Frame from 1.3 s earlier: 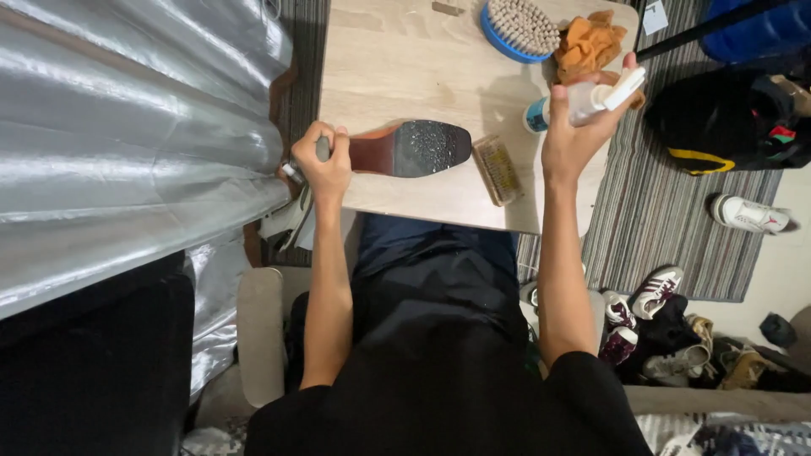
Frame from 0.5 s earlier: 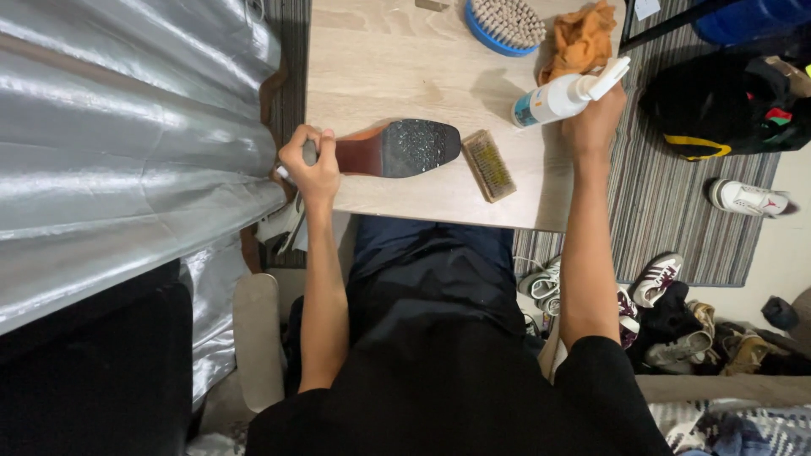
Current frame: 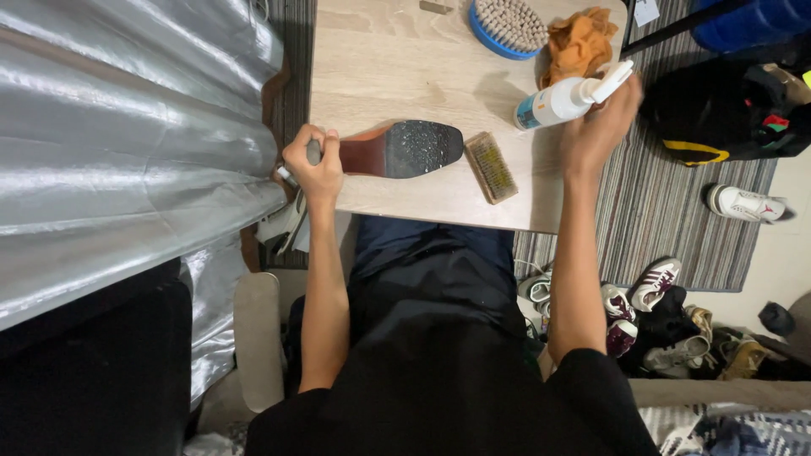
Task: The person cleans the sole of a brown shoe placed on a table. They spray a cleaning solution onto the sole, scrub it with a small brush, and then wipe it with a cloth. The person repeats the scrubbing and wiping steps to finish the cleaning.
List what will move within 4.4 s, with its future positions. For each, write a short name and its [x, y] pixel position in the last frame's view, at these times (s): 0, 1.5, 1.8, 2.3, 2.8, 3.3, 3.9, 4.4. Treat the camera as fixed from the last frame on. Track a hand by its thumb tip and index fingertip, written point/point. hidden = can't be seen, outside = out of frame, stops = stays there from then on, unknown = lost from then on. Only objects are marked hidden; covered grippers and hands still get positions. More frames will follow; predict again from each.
small wooden brush: [490, 167] [449, 125] [439, 160] [436, 173] [439, 130] [430, 105] [436, 101] [437, 149]
right hand: [580, 86]/[606, 70] [435, 119]/[455, 88] [428, 158]/[447, 123] [426, 171]/[445, 138] [426, 124]/[450, 92] [419, 98]/[439, 69] [422, 92]/[445, 66] [427, 145]/[449, 116]

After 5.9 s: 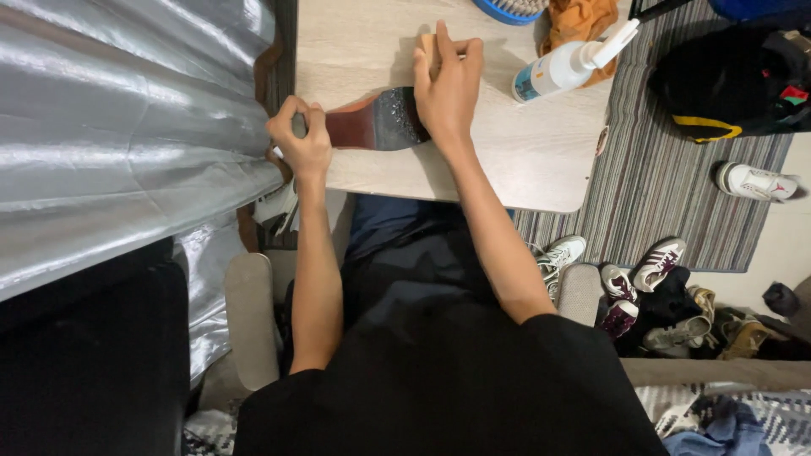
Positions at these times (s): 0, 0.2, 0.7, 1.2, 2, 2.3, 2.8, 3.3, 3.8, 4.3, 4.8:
small wooden brush: [432, 60] [437, 103] [432, 64] [432, 92] [432, 74] [427, 155] [428, 122] [417, 74] [427, 99] [433, 145] [432, 112]
right hand: [421, 50]/[445, 20] [423, 100]/[447, 65] [419, 56]/[442, 26] [417, 87]/[439, 56] [421, 66]/[440, 34] [415, 153]/[432, 118] [418, 121]/[434, 86] [407, 67]/[426, 33] [414, 94]/[431, 64] [421, 142]/[441, 110] [422, 110]/[442, 76]

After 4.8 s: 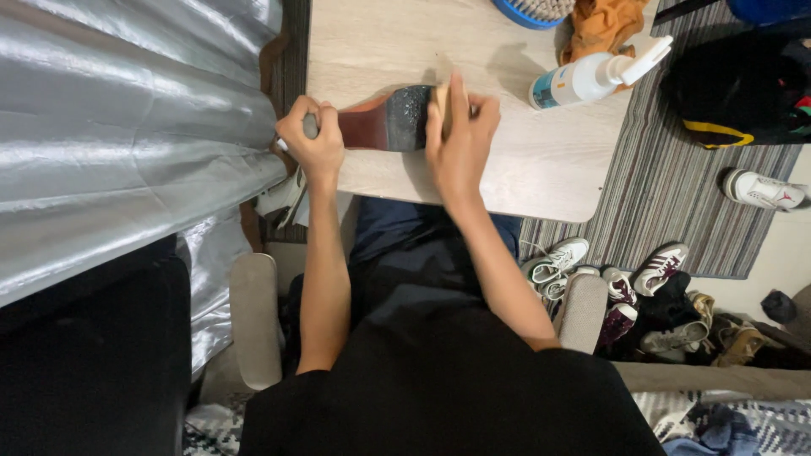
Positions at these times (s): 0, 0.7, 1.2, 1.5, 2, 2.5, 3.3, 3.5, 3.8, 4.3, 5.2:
brown high-heeled shoe: [384, 122] [385, 124] [381, 122] [372, 119] [372, 119] [372, 119] [373, 123] [372, 123] [369, 117] stops
small wooden brush: [445, 110] [443, 131] [438, 81] [441, 83] [437, 80] [439, 83] [444, 134] [450, 92] [444, 146] [445, 123] [435, 125]
left hand: [321, 106]/[318, 132] [323, 107]/[321, 133] [323, 113]/[326, 130] [238, 138]/[260, 114] [325, 245]/[360, 243] [317, 111]/[287, 96] [309, 101]/[317, 131] [308, 106]/[311, 131] [304, 95]/[305, 123] stops
right hand: [435, 107]/[457, 73] [430, 129]/[453, 96] [430, 77]/[449, 43] [431, 79]/[451, 44] [427, 77]/[447, 41] [428, 80]/[448, 45] [426, 138]/[440, 114] [431, 93]/[444, 72] [432, 159]/[434, 136] [440, 136]/[437, 112] [429, 135]/[427, 115]

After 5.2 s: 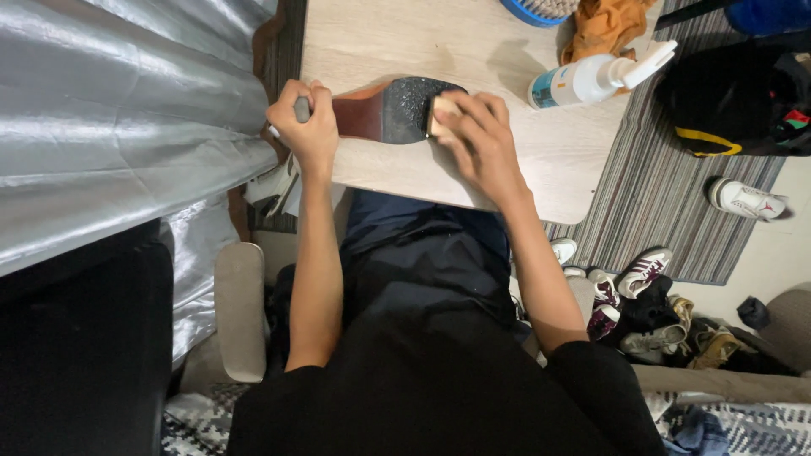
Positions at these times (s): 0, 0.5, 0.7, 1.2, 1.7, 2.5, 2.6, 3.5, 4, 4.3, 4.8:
brown high-heeled shoe: [379, 111] [376, 109] [376, 108] [375, 116] [377, 123] [380, 123] [380, 124] [380, 125] [381, 125] [386, 125] [389, 129]
small wooden brush: [447, 122] [452, 125] [449, 97] [452, 130] [449, 155] [447, 146] [448, 114] [452, 112] [442, 191] [502, 175] [521, 163]
left hand: [312, 83]/[310, 115] [312, 75]/[307, 103] [315, 76]/[302, 100] [311, 77]/[304, 102] [309, 87]/[306, 117] [314, 86]/[314, 115] [313, 87]/[315, 113] [310, 86]/[313, 117] [315, 91]/[315, 118] [317, 91]/[316, 117] [320, 92]/[322, 121]
right hand: [440, 132]/[439, 112] [448, 137]/[448, 117] [444, 106]/[442, 83] [444, 145]/[441, 121] [439, 166]/[437, 144] [432, 155]/[435, 135] [428, 124]/[434, 101] [433, 106]/[450, 89] [424, 185]/[439, 166] [529, 166]/[528, 149] [564, 151]/[596, 128]

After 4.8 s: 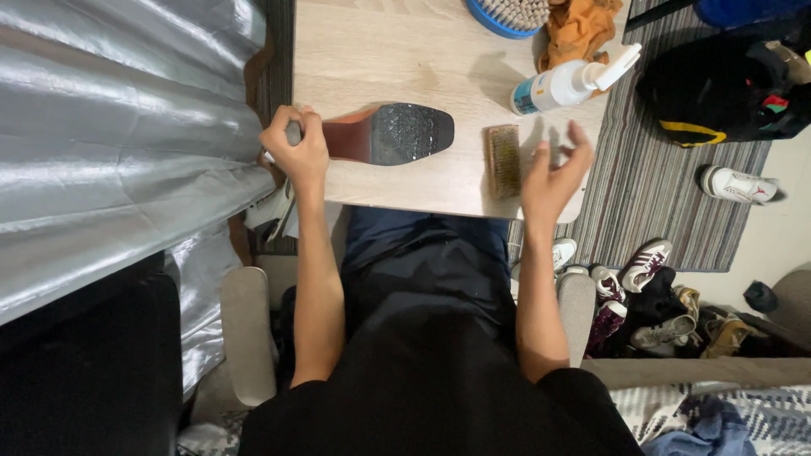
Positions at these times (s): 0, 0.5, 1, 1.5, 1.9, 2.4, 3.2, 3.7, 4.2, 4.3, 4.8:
brown high-heeled shoe: [370, 136] [370, 136] [368, 135] [366, 133] [365, 131] [369, 132] [384, 136] [383, 135] [384, 133] stops
white spray bottle: [564, 85] [564, 85] [543, 82] [477, 162] [468, 243] [523, 151] [459, 225] [450, 218] [451, 231] [458, 222] [590, 78]
left hand: [302, 108]/[306, 135] [306, 110]/[306, 136] [303, 108]/[306, 135] [301, 108]/[302, 137] [301, 107]/[301, 133] [303, 106]/[306, 131] [321, 116]/[321, 148] [320, 112]/[320, 145] [319, 112]/[320, 143] [321, 114]/[320, 143] [322, 112]/[322, 137]
right hand: [545, 146]/[572, 121] [574, 76]/[618, 41] [512, 101]/[555, 60] [468, 204]/[461, 140] [468, 297]/[434, 222] [544, 166]/[494, 127] [435, 232]/[438, 170] [426, 203]/[429, 162] [424, 221]/[428, 177] [433, 214]/[459, 166] [566, 65]/[659, 47]

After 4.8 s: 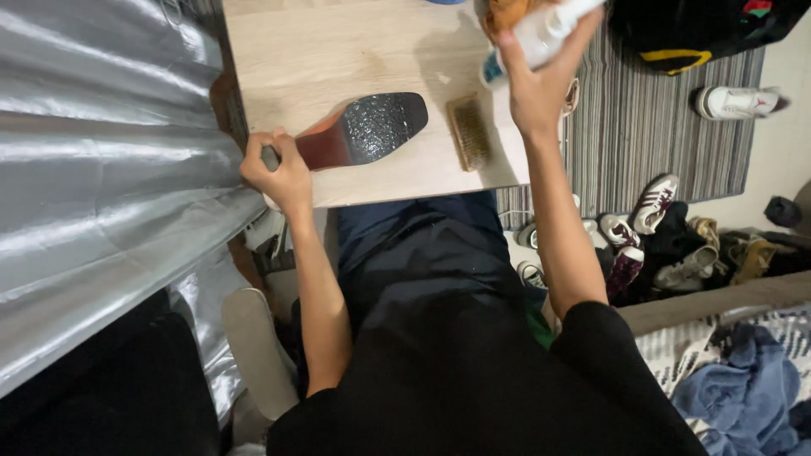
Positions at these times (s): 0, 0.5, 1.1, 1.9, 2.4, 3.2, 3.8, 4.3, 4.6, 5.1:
white spray bottle: [535, 41] [501, 46] stops
small wooden brush: [469, 132] [469, 132] [469, 132] [469, 132] [469, 132] [469, 132] [383, 134] [381, 136] [377, 115] [389, 163]
orange cloth: [506, 15] [506, 15] outside [385, 204] [486, 181] [517, 78] stops
right hand: [505, 33]/outside [531, 86]/[554, 23] [519, 40]/[519, 36] [415, 165]/[428, 142] [592, 153]/[538, 144] [433, 158]/[502, 113] [367, 136]/[387, 101] [367, 139]/[392, 100] [359, 109]/[383, 75] [375, 163]/[395, 129]

